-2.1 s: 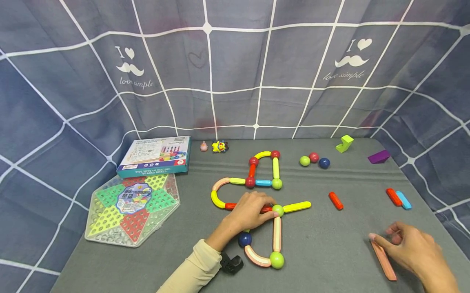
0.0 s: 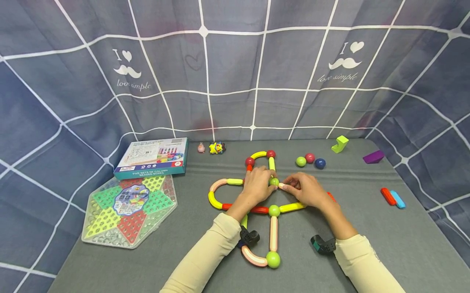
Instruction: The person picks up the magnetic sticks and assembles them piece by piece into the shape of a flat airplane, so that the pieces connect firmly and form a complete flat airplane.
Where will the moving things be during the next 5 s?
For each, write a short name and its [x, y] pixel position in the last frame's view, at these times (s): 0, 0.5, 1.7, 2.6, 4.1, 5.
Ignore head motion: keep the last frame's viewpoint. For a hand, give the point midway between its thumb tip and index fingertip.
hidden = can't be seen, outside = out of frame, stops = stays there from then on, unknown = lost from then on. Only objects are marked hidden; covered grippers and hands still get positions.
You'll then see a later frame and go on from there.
dark blue magnetic ball: [320, 163] [321, 168] [313, 195] [313, 196] [295, 203] [294, 203]
short red magnetic stick: [332, 199] [332, 199] hidden hidden [333, 200] [305, 196]
magnetic stick and ball airplane assembly: [254, 207] [254, 207] [254, 207] [255, 207] [238, 206] [238, 206]
left hand: [277, 183] [277, 184] [284, 188] [283, 213] [295, 207] [295, 206]
right hand: [286, 185] [318, 168] [311, 196] [311, 198] [326, 197] [308, 192]

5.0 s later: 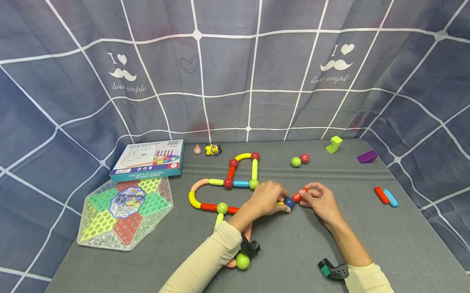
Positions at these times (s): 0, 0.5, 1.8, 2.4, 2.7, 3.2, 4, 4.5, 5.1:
short red magnetic stick: [381, 195] [381, 195] [317, 209] [300, 213] stops
green magnetic ball: [296, 162] [296, 162] [296, 162] [296, 162] [296, 162] [296, 162] [314, 190] stops
right hand: [302, 192] [305, 193] [316, 210] [297, 218] [303, 203] [295, 164] [311, 192] [310, 194] [304, 160]

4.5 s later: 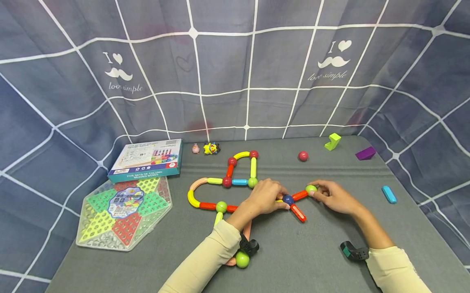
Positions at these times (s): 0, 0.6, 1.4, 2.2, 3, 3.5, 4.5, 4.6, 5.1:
red magnetic ball: [303, 155] [303, 156] [314, 194] [311, 222] [311, 224] [311, 224] [311, 224] [311, 224] [315, 218]
short light blue magnetic stick: [389, 194] [389, 194] [389, 194] [389, 194] [383, 194] [323, 205] [317, 204] stops
left hand: [289, 203] [288, 203] [288, 202] [289, 202] [288, 202] [291, 203] [299, 210] [301, 214] [304, 213]
right hand: [309, 192] [303, 158] [312, 197] [307, 227] [381, 196] [323, 208] [315, 206] stops

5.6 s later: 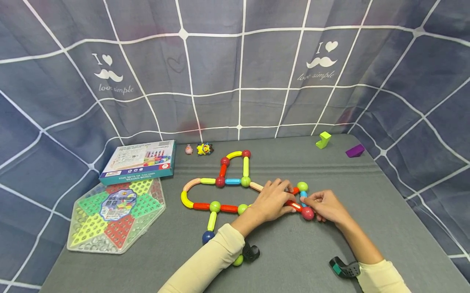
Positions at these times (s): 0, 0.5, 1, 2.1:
long peach magnetic stick: [262, 190] [262, 190] [262, 190] [290, 181]
dark blue magnetic ball: [281, 197] [281, 197] [281, 197] [308, 187]
short red magnetic stick: [293, 192] [293, 192] [293, 192] [317, 180]
short red magnetic stick: [295, 206] [295, 206] [297, 202] [322, 193]
green magnetic ball: [303, 187] [303, 187] [303, 187] [327, 175]
red magnetic ball: [308, 213] [308, 213] [308, 213] [336, 199]
short light blue magnetic stick: [304, 199] [304, 199] [308, 196] [331, 187]
magnetic stick and ball airplane assembly: [227, 205] [227, 205] [227, 205] [260, 198]
left hand: [296, 209] [295, 208] [266, 190] [213, 185]
right hand: [303, 205] [304, 205] [308, 201] [334, 189]

